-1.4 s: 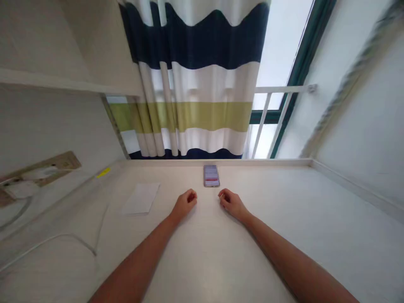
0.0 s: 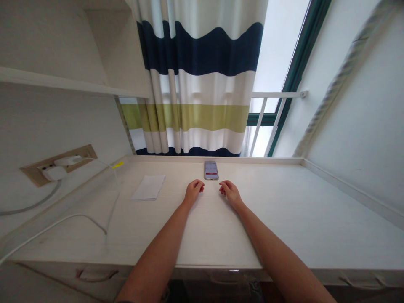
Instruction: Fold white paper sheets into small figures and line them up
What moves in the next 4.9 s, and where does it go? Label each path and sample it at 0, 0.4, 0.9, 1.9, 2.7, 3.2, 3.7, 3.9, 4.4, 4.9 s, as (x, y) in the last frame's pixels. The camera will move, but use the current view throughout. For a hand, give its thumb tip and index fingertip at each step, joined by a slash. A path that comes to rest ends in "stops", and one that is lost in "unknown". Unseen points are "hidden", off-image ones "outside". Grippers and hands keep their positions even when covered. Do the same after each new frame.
white paper sheet: (149, 187) (149, 187) (149, 187) (153, 186) (150, 187) (149, 175) (200, 173) (209, 179) (208, 186) (210, 192)
left hand: (202, 183)/(203, 186) (202, 184)/(204, 187) (201, 183)/(203, 186) (147, 189)/(150, 181) (148, 191)/(149, 185) (146, 176)/(150, 177) (192, 175)/(195, 179) (202, 179)/(200, 186) (201, 186)/(202, 183) (198, 186)/(203, 186)
right hand: (221, 182)/(220, 186) (221, 183)/(220, 186) (220, 183)/(219, 186) (157, 189)/(159, 180) (154, 187)/(153, 180) (152, 176)/(152, 167) (210, 174)/(212, 177) (220, 181)/(223, 184) (219, 186)/(220, 183) (222, 185)/(218, 185)

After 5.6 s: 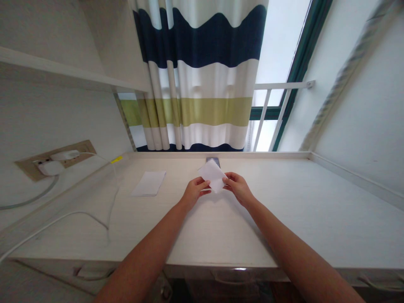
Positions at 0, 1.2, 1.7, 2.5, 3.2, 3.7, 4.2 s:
left hand: (211, 181)/(211, 179) (211, 184)/(211, 184) (208, 184)/(208, 185) (204, 180)/(203, 181) (201, 177)/(201, 178) (207, 182)/(206, 183) (209, 184)/(208, 184)
right hand: (223, 178)/(222, 177) (219, 182)/(221, 184) (220, 182)/(221, 184) (216, 186)/(218, 187) (215, 186)/(218, 187) (219, 182)/(220, 182) (221, 181)/(223, 182)

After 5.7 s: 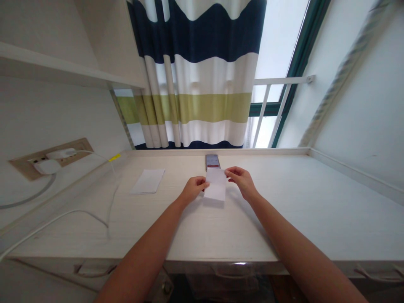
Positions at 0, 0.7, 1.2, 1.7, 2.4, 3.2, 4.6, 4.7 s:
left hand: (211, 185)/(209, 186) (209, 180)/(208, 179) (204, 178)/(209, 179) (211, 181)/(209, 170) (211, 179)/(210, 182) (210, 179)/(210, 184) (209, 178)/(212, 180) (208, 177)/(211, 178)
right hand: (225, 171)/(226, 172) (220, 179)/(221, 177) (223, 178)/(217, 178) (219, 180)/(217, 170) (216, 181)/(216, 178) (217, 179)/(219, 182) stops

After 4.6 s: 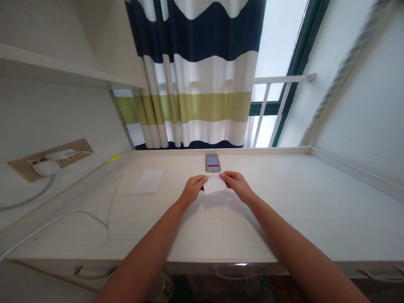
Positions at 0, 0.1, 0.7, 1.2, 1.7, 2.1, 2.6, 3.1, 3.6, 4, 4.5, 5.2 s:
white paper sheet: (215, 184) (213, 184) (213, 183) (214, 185) (214, 185) (214, 188) (213, 187) (212, 184) (212, 188) (211, 191) stops
left hand: (209, 178)/(213, 180) (208, 177)/(211, 179) (207, 178)/(210, 177) (213, 185)/(215, 183) (216, 187)/(214, 183) (211, 182)/(213, 180) (209, 181)/(209, 177) stops
right hand: (220, 175)/(220, 179) (218, 177)/(218, 181) (217, 177)/(217, 180) (217, 176)/(214, 174) (218, 177)/(213, 173) (217, 183)/(212, 176) (219, 180)/(216, 176) (217, 178)/(218, 176) (216, 181)/(218, 180) (215, 183)/(218, 183) (214, 184)/(218, 185) (216, 182)/(214, 182)

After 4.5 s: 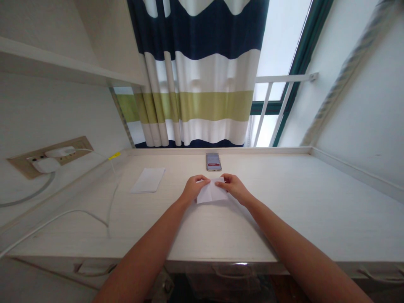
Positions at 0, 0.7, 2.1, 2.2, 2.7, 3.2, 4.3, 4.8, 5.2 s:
white paper sheet: (211, 192) (210, 190) (210, 181) (211, 181) (213, 183) (214, 185) (213, 183) stops
left hand: (211, 181)/(209, 184) (208, 179)/(208, 181) (213, 185)/(209, 173) (214, 187)/(211, 174) (216, 189)/(212, 180) (217, 191)/(213, 182) (215, 186)/(212, 177) (212, 183)/(208, 176) (212, 182)/(208, 176)
right hand: (215, 183)/(219, 184) (217, 181)/(215, 181) (217, 180)/(214, 177) (217, 179)/(215, 177) (217, 180)/(216, 181) (217, 180)/(218, 182) (217, 179)/(217, 183) stops

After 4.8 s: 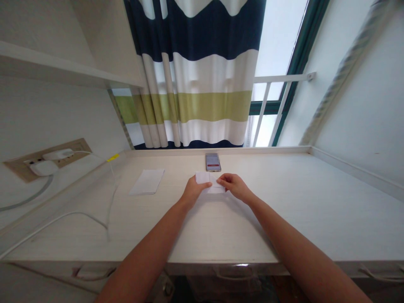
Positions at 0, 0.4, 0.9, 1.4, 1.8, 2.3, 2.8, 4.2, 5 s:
white paper sheet: (211, 183) (211, 183) (217, 189) (219, 190) (217, 192) (218, 194) (217, 196) (219, 193) (221, 189)
left hand: (212, 183)/(208, 176) (212, 183)/(207, 177) (216, 184)/(215, 180) (215, 182)/(217, 178) (216, 182)/(216, 180) (218, 188)/(219, 191) (219, 190)/(218, 194) (217, 186)/(218, 193) (216, 183)/(218, 190)

